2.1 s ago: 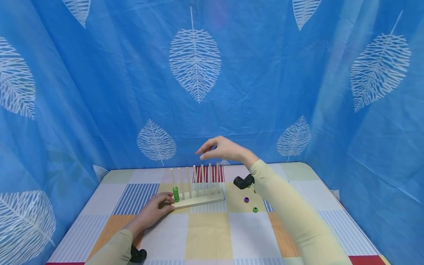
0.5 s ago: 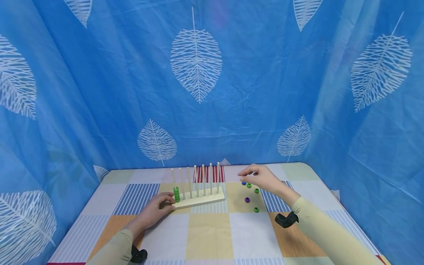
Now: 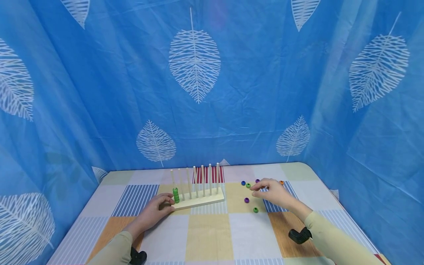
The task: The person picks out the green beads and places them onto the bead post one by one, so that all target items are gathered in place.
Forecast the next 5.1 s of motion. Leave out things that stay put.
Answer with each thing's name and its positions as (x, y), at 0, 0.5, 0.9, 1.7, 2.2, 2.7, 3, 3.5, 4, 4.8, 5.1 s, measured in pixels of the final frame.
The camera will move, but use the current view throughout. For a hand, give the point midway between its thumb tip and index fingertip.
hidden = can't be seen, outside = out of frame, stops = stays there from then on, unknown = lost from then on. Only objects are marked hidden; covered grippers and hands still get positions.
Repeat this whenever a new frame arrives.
green bead: (256, 210) (256, 210) (256, 210) (256, 210) (255, 210) (255, 209) (255, 209) (255, 209) (255, 209) (252, 190) (246, 176)
right hand: (253, 192) (258, 202) (258, 207) (257, 210) (256, 210) (256, 210) (257, 211) (257, 210) (257, 210) (255, 192) (249, 179)

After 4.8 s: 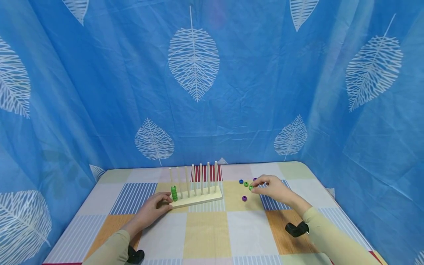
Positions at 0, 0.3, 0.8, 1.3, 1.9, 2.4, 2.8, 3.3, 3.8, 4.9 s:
green bead: (250, 188) (244, 174) (232, 164) (221, 156) (207, 148) (196, 147) (188, 150) (179, 155) (175, 158) (170, 164)
right hand: (253, 190) (247, 177) (233, 165) (222, 158) (209, 150) (198, 148) (190, 150) (180, 155) (176, 159) (171, 165)

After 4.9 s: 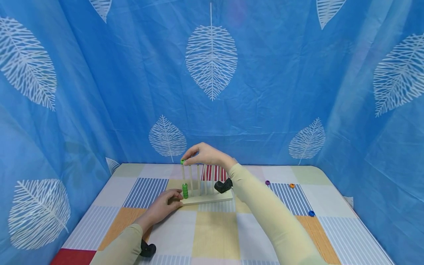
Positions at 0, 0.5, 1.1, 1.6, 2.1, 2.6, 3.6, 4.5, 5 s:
green bead: (182, 162) (182, 164) (182, 169) (185, 183) stops
right hand: (184, 163) (184, 164) (183, 165) (200, 156) (233, 160) (260, 177) (270, 193) stops

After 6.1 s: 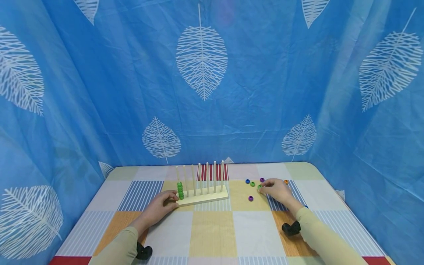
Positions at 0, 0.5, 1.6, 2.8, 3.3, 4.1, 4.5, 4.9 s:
green bead: (260, 187) (256, 174) (227, 161) (201, 159) (191, 159) (179, 162) (177, 164) (176, 165)
right hand: (262, 188) (258, 176) (230, 162) (201, 160) (192, 160) (180, 163) (178, 164) (177, 165)

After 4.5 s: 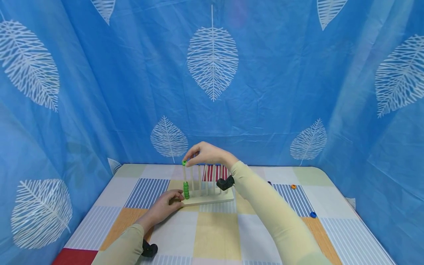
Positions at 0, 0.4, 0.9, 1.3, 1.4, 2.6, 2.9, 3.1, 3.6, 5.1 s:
green bead: (184, 163) (183, 164) (182, 165) (185, 180) stops
right hand: (185, 164) (184, 165) (184, 166) (185, 166) (186, 165) (220, 154) (231, 156) (238, 160) (251, 170) (262, 189)

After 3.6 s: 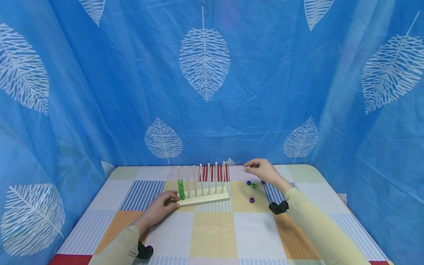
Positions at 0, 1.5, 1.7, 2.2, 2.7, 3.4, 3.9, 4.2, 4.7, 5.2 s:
green bead: (254, 185) (253, 185) (253, 185) (251, 188) (251, 188) (251, 188) (251, 188) (251, 187) (251, 180) (248, 168)
right hand: (246, 169) (257, 187) (256, 187) (254, 189) (254, 189) (254, 190) (254, 190) (254, 189) (254, 181) (250, 169)

